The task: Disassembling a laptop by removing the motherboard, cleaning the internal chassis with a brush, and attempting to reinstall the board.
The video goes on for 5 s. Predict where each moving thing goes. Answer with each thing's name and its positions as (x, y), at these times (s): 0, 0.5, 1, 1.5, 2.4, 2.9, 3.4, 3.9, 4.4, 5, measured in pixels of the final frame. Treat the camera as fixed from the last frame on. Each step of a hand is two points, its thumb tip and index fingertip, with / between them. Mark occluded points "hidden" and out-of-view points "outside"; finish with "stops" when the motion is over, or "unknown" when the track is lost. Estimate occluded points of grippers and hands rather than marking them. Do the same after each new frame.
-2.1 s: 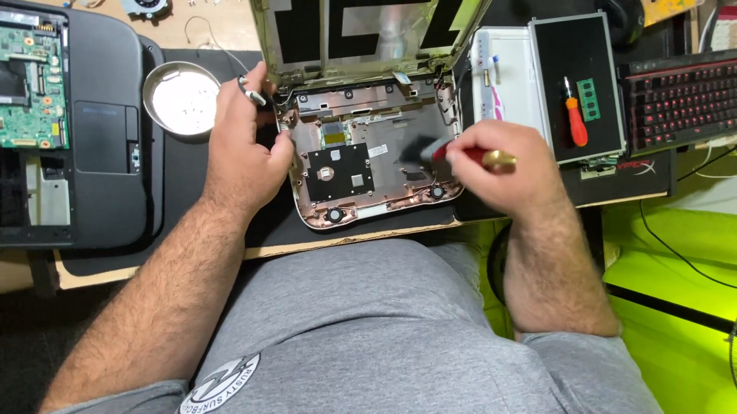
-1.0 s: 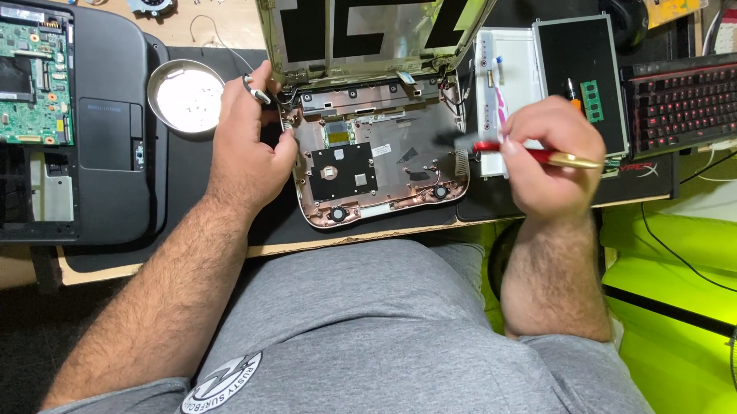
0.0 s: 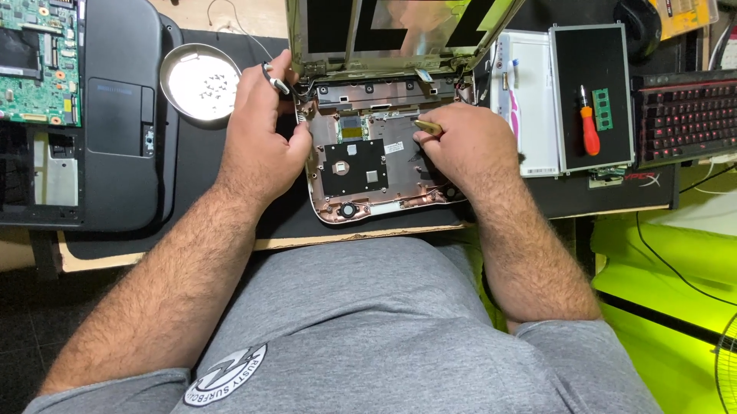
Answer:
red-handled paintbrush: (431, 129) (456, 118) (449, 124) (433, 129) (495, 121) (582, 139) (552, 151) (515, 145) (531, 138) (532, 128)
right hand: (415, 133)/(422, 129) (454, 130)/(447, 126) (443, 133)/(437, 125) (433, 138)/(441, 136) (498, 134)/(503, 125) (590, 132)/(593, 135) (544, 155)/(549, 138) (513, 149)/(499, 146) (531, 139)/(523, 137) (536, 129)/(533, 126)

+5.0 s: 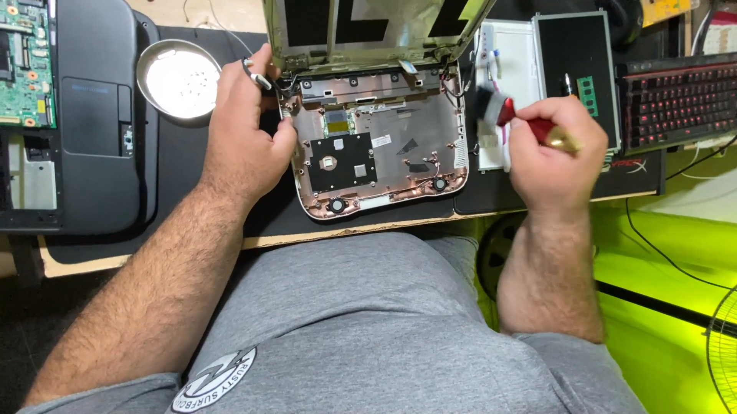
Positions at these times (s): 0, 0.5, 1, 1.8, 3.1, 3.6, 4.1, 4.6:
red-handled paintbrush: (518, 117) (519, 150) (496, 176) (563, 86) (527, 90) stops
black and silver display cable: (258, 78) (259, 77) (260, 77) (261, 88) (262, 98) (312, 116) stops
left hand: (279, 117)/(266, 44) (281, 116)/(266, 44) (278, 117)/(265, 43) (287, 115)/(282, 68) (289, 124)/(290, 89) (294, 189)/(287, 148) outside outside
right hand: (523, 118)/(519, 115) (518, 154)/(509, 145) (498, 182)/(491, 177) (569, 119)/(574, 90) (510, 157)/(504, 163) (459, 180)/(466, 183) (466, 176)/(485, 201) (469, 177)/(487, 207)

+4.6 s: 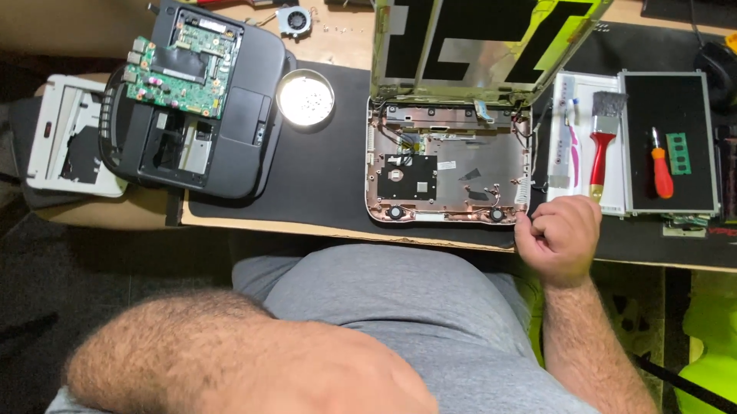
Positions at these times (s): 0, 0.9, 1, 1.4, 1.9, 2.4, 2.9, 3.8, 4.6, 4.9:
left hand: outside/(377, 396) (382, 218)/(375, 205) (386, 222)/(375, 205) (385, 222)/(371, 207) (384, 222)/(366, 208) stops
right hand: (524, 210)/(538, 241) (508, 218)/(519, 224) (510, 221)/(522, 225) (512, 229)/(524, 230) (508, 233)/(517, 231) (504, 230)/(514, 227) stops

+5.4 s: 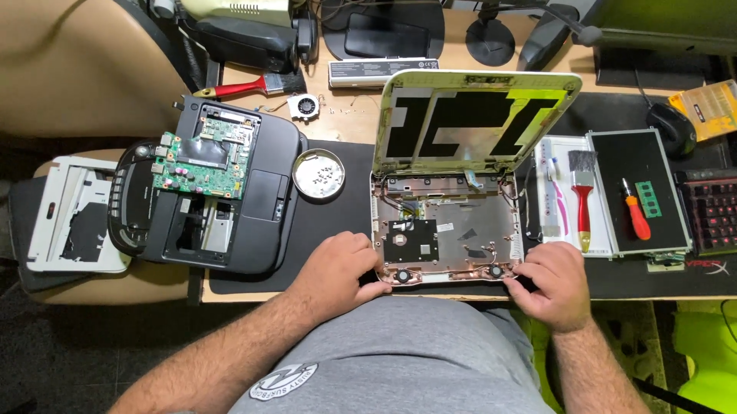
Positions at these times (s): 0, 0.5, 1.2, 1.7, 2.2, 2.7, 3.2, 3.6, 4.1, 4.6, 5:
orange screwdriver: (634, 213) (634, 213) (634, 213) (634, 213) (634, 213) (636, 214) (613, 222) (603, 219) (606, 226) stops
left hand: (389, 289)/(375, 272) (390, 283)/(376, 268) (395, 289)/(385, 273) (397, 282)/(386, 265) (390, 286)/(383, 266) (389, 287)/(382, 267) (393, 280)/(386, 267) (393, 281)/(385, 266) (395, 282)/(385, 267) (393, 285)/(392, 256) (402, 296)/(408, 236)
right hand: (502, 277)/(514, 272) (501, 280)/(511, 274) (519, 286)/(526, 281) (510, 277)/(518, 270) (636, 226)/(645, 218) (637, 228)/(644, 216) (610, 235)/(616, 234) (595, 237)/(602, 237) (533, 267)/(534, 279) (493, 277)/(499, 277) (494, 276)/(500, 279)

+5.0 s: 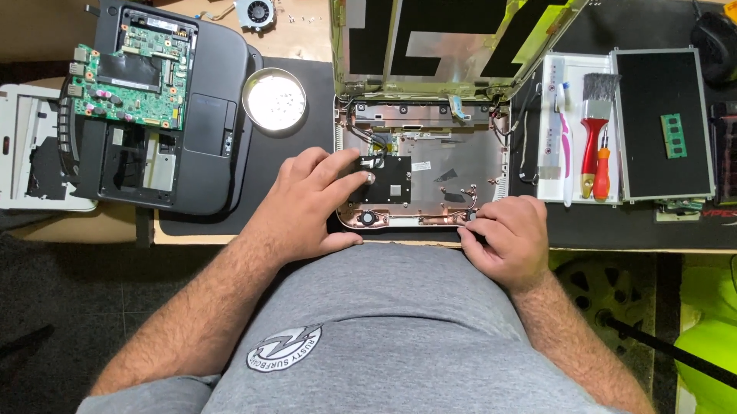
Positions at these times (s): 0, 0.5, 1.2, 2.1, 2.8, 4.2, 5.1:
green motherboard: (130, 79) (130, 79) (130, 79) (130, 79) (140, 80) (172, 75) (115, 84)
left hand: (357, 242)/(363, 176) (373, 228)/(366, 161) (366, 215)/(358, 165) (332, 185)/(329, 172) (95, 91)/(80, 78) (85, 63)/(79, 42) (41, 85)/(39, 72)

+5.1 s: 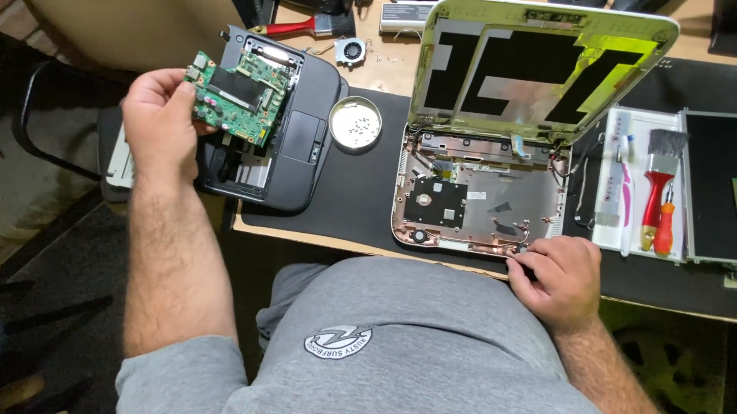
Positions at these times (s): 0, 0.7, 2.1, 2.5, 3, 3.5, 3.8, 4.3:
green motherboard: (236, 94) (260, 90) (518, 181) (502, 160) (499, 172) (497, 172) (495, 169) (483, 155)
pink and white toothbrush: (626, 189) (626, 189) (629, 188) (611, 204) (553, 215) stops
left hand: (189, 89)/(190, 80) (216, 74)/(209, 67) (491, 201)/(524, 158) (484, 183)/(495, 146) (507, 180)/(532, 165) (494, 183)/(521, 173) (483, 187)/(503, 173) (474, 167)/(493, 154)
right hand: (512, 256)/(516, 262) (511, 256)/(519, 263) (618, 214)/(633, 193) (620, 230)/(620, 210) (558, 232)/(565, 216) (553, 235)/(559, 221) (558, 232)/(565, 220) (554, 235)/(560, 227)

